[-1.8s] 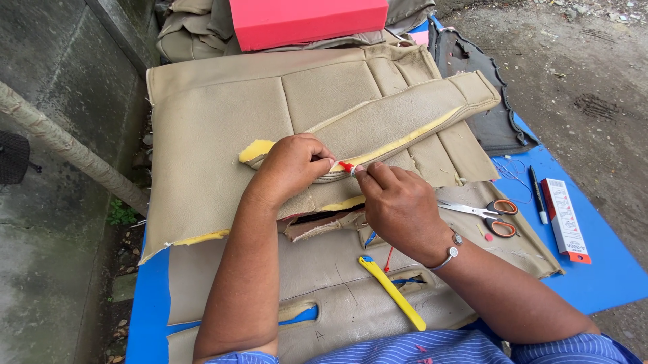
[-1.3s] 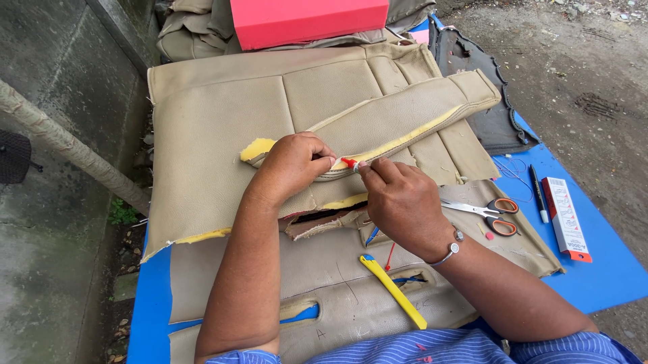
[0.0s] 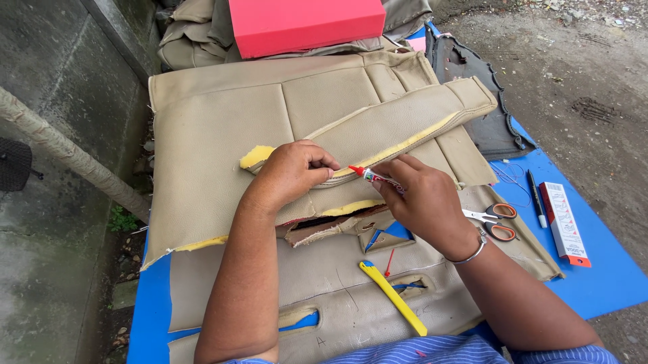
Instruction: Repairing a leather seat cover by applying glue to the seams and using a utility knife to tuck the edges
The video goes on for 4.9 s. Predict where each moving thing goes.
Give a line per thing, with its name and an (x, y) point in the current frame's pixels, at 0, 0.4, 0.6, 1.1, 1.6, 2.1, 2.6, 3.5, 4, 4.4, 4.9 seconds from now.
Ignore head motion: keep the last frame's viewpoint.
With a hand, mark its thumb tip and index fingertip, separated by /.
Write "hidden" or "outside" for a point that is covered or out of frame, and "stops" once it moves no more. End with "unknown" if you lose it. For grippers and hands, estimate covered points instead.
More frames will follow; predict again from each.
white glue tube with red nozzle: (379, 179) (458, 185) (449, 243) (455, 231) stops
yellow utility knife: (394, 298) (394, 298) (394, 298) (390, 289) (381, 285) (385, 158) (376, 138) (369, 176) (386, 165) (422, 149) (412, 149)
left hand: (331, 174)/(336, 168) (332, 174)/(341, 174) (334, 172)/(340, 172) (336, 174)/(340, 165) (338, 175)/(333, 159) (336, 174)/(334, 159) (336, 174)/(334, 159) (333, 176)/(328, 159) (336, 177)/(330, 158) (339, 174)/(348, 166) (345, 177)/(349, 170)
right hand: (378, 183)/(377, 172) (463, 184)/(446, 152) (455, 252)/(441, 234) (380, 311)/(384, 275) (389, 288)/(389, 285) (401, 173)/(382, 153) (378, 135)/(375, 122) (348, 170)/(351, 176) (369, 157)/(371, 163) (397, 140)/(398, 150) (395, 142)/(397, 146)

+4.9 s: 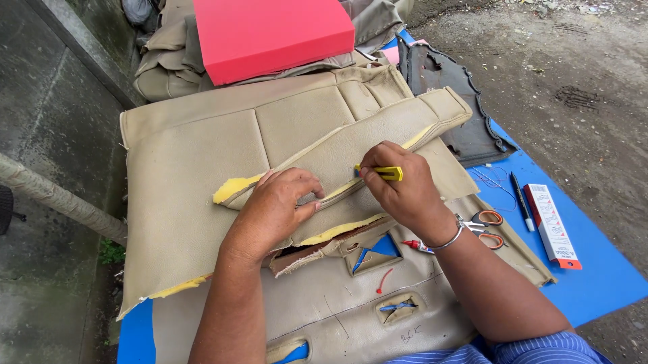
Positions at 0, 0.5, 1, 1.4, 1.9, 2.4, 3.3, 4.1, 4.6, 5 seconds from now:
white glue tube with red nozzle: (421, 246) (421, 246) (421, 246) (421, 246) (421, 246) (436, 250) (416, 166) (402, 173) (418, 165) (423, 160)
yellow utility knife: (382, 172) (377, 180) (438, 134) (438, 146) (389, 281) (364, 312) stops
long narrow beige leather cover panel with yellow foam edges: (347, 155) (348, 155) (352, 158) (340, 171) (341, 166) (336, 173) stops
left hand: (319, 205)/(323, 197) (319, 205)/(322, 199) (323, 213)/(322, 183) (324, 217)/(317, 190) (374, 187)/(364, 172) (384, 168)/(378, 161) (375, 161)/(376, 162) (373, 162)/(376, 161) (372, 161)/(373, 160) (372, 160)/(369, 161)
right hand: (364, 167)/(366, 171) (354, 175)/(357, 181) (418, 134)/(415, 135) (420, 142)/(418, 147) (383, 301)/(406, 286) (437, 261)/(437, 246) (422, 179)/(425, 182) (411, 185)/(405, 181) (426, 179)/(420, 175) (429, 175)/(422, 171)

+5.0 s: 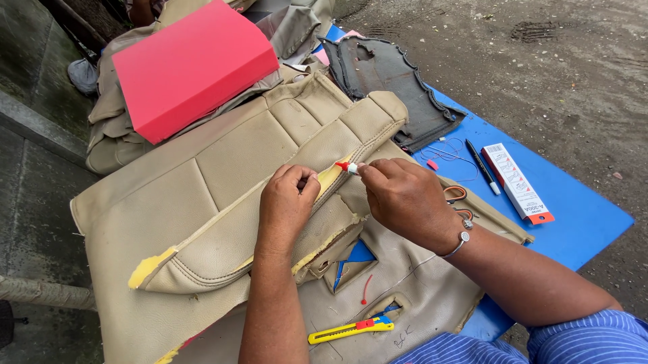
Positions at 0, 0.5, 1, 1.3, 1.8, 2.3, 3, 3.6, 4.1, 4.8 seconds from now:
white glue tube with red nozzle: (353, 168) (348, 176) (348, 172) (361, 163) (364, 161) (355, 171) (332, 195) (337, 184) (347, 176) (359, 165)
right hand: (368, 178)/(361, 177) (364, 183)/(355, 182) (362, 182)/(356, 182) (376, 170)/(372, 172) (378, 169)/(378, 174) (367, 177)/(368, 184) (343, 200)/(340, 201) (350, 189)/(345, 189) (357, 181)/(354, 182) (369, 167)/(372, 174)

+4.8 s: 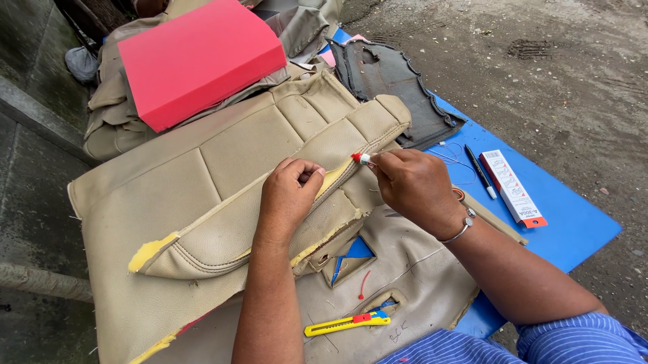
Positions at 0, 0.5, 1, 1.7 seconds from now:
white glue tube with red nozzle: (367, 160) (354, 176) (360, 166) (389, 160)
right hand: (375, 163)/(378, 169) (363, 180)/(363, 185) (368, 172)/(371, 178) (391, 170)/(393, 157)

